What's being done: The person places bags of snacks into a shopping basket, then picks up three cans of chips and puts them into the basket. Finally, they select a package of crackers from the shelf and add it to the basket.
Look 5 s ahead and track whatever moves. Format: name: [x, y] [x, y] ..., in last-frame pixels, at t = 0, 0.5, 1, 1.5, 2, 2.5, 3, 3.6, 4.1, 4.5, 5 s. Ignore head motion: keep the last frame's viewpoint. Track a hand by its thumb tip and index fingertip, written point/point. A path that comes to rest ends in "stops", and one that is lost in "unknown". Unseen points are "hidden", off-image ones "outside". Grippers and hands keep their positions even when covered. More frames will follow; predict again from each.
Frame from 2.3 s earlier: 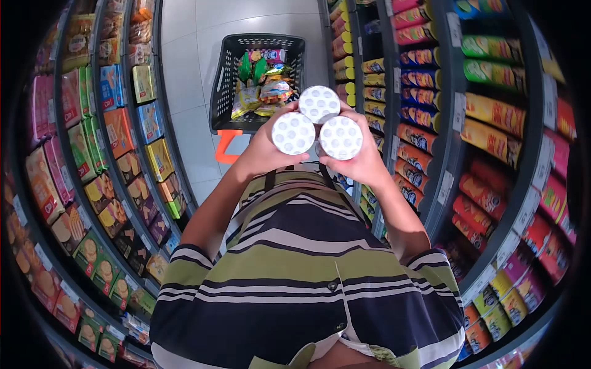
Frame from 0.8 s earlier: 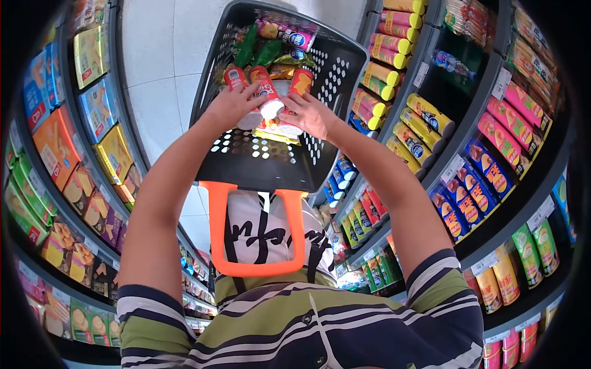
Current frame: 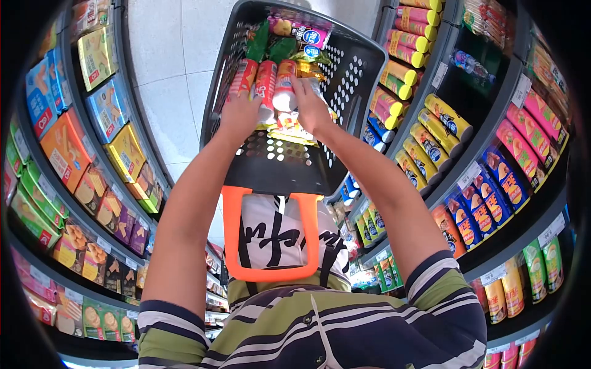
black shopping basket with orange handle: [288, 100] [288, 100] [288, 100] [312, 133] [330, 198] [337, 221] [336, 226] [338, 223] [338, 228] [340, 232] [341, 232]
left hand: [254, 113]/[256, 96] [249, 111]/[259, 94] [272, 135]/[282, 114] [275, 248]/[272, 237] [289, 265]/[281, 248] [296, 274]/[286, 265] [304, 277]/[292, 269] [307, 276]/[294, 274] stops
right hand: [304, 110]/[294, 79] [293, 102]/[288, 81] [315, 129]/[320, 110] [304, 230]/[310, 218] [297, 288]/[304, 271] [305, 283]/[307, 270] [306, 281]/[309, 268] [304, 277]/[308, 259] [304, 278]/[308, 256] [307, 283]/[311, 261] unknown

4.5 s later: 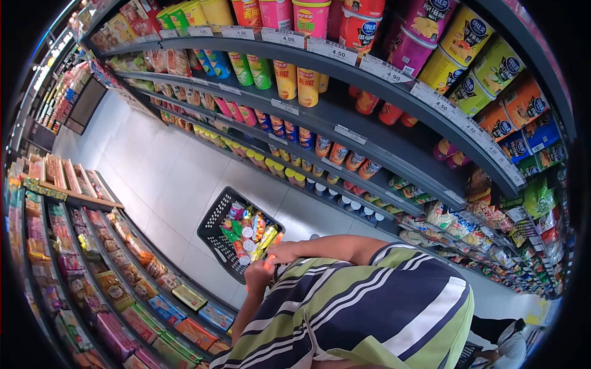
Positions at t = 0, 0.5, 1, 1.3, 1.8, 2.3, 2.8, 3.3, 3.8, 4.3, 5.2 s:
black shopping basket with orange handle: [240, 233] [240, 233] [239, 233] [239, 233] [240, 233] [241, 233] [240, 233] [239, 231] [240, 230] [236, 228] [204, 216]
left hand: [271, 263]/[265, 266] [271, 263]/[264, 266] [271, 263]/[264, 267] [271, 263]/[264, 266] [272, 263]/[264, 266] [272, 263]/[265, 266] [271, 262]/[263, 266] [269, 261]/[261, 264] [267, 259]/[259, 262] [263, 259]/[256, 260] [231, 228]/[223, 234]

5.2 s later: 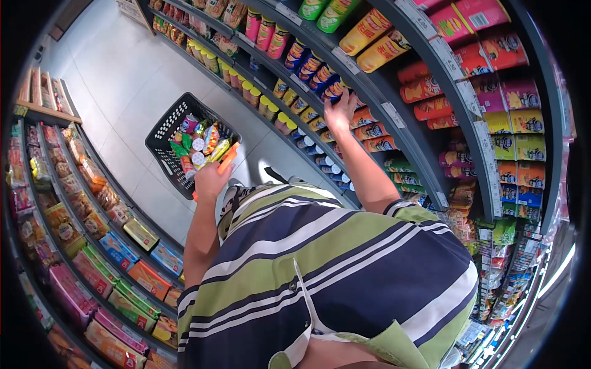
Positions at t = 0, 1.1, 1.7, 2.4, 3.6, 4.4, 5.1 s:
black shopping basket with orange handle: [192, 145] [182, 133] [178, 127] stops
blue chip can with yellow lid: [334, 90] [331, 93] [327, 91] [328, 92] [328, 97] [329, 91] [320, 92]
left hand: [231, 166]/[218, 171] [207, 147]/[196, 150] [202, 143]/[190, 149] [201, 143]/[189, 148] [200, 144]/[189, 148] [199, 138]/[192, 139] [318, 64]/[324, 78]
right hand: [326, 100]/[346, 89] [323, 75]/[344, 66] [321, 74]/[337, 68] [318, 79]/[341, 72] [321, 86]/[334, 79] [326, 83]/[338, 68] [322, 87]/[322, 70]

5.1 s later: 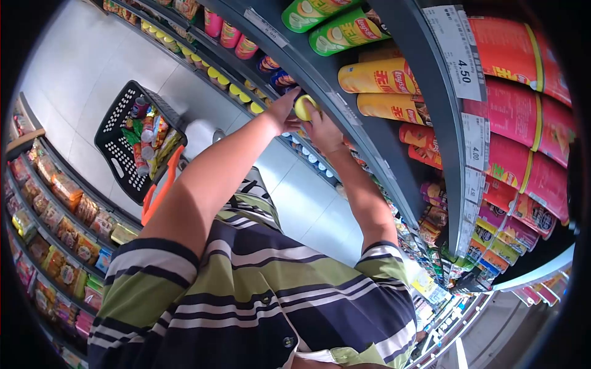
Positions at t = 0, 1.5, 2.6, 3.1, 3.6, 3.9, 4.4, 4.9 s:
blue chip can with yellow lid: [301, 111] [137, 189] [97, 216] [82, 179] [85, 139] [99, 120] [113, 109] [118, 103]
blue chip can with yellow lid: hidden [300, 117] [188, 141] [111, 130] [128, 115] [122, 110] [115, 106] [115, 106]
left hand: [302, 87]/[307, 100] [144, 177]/[166, 174] [116, 200]/[128, 195] [122, 179]/[134, 177] [120, 149]/[129, 151] [123, 124]/[131, 129] [138, 110]/[146, 114] [134, 113]/[141, 117]
right hand: [305, 119]/[306, 100] [304, 119]/[317, 103] [226, 122]/[225, 127] [124, 119]/[134, 120] [145, 127]/[149, 112] [142, 122]/[146, 109] [133, 112]/[140, 116] [139, 102]/[149, 100]

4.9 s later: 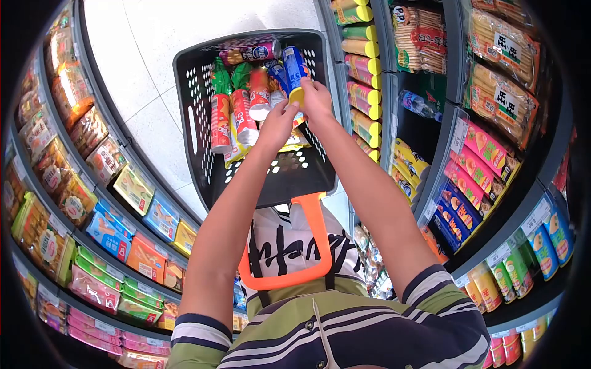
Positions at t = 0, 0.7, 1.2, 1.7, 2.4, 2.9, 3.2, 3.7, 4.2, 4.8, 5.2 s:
black shopping basket with orange handle: [253, 118] [253, 118] [253, 118] [253, 118] [264, 120] [266, 130] [259, 123] [229, 99] [206, 62] outside outside
blue chip can with yellow lid: [296, 74] [293, 67] [294, 73] [292, 69] outside stops
left hand: [296, 103]/[286, 101] [295, 76]/[280, 83] [313, 85]/[293, 86] [297, 83]/[284, 76] [268, 276]/[261, 270] [285, 283]/[271, 272] [289, 271]/[273, 260] [283, 249]/[257, 241] [257, 218]/[230, 209] [184, 134]/[175, 138] [133, 49]/[138, 75]
right hand: [302, 80]/[307, 83] [305, 151]/[314, 135] [304, 189]/[308, 175] [312, 188]/[314, 176] [303, 289]/[307, 265] [309, 263]/[305, 253] [322, 252]/[317, 242] [326, 244]/[325, 219] [311, 241]/[317, 205] [281, 173]/[267, 93] [417, 74]/[431, 37]

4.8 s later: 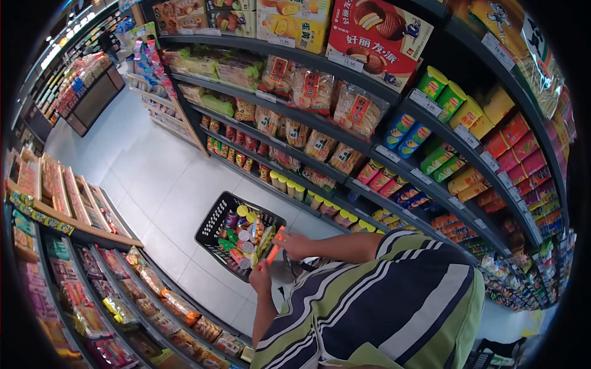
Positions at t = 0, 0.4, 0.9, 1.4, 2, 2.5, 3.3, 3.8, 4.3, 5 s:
black shopping basket with orange handle: [239, 235] [228, 225] [214, 215] [211, 214] [217, 214] stops
clear and red rice cracker bag: [358, 111] [358, 111] [358, 111] [359, 110] [362, 113] [361, 117] [258, 161] [216, 210] [214, 197] [200, 212]
left hand: [265, 259]/[264, 268] [240, 250]/[243, 259] [220, 237]/[222, 247] [215, 237]/[216, 246] [210, 241]/[212, 248] [212, 242]/[214, 250] [207, 239]/[203, 241] [208, 229]/[201, 213] [201, 211]/[201, 204] [196, 216]/[198, 220]
right hand: [291, 255]/[273, 241] [288, 215]/[286, 203] [344, 154]/[352, 154] [367, 118]/[388, 126] [370, 108]/[382, 110] [369, 120]/[371, 127] [261, 153]/[265, 153] [221, 206]/[216, 202] [219, 191]/[216, 178] [249, 196]/[250, 191]

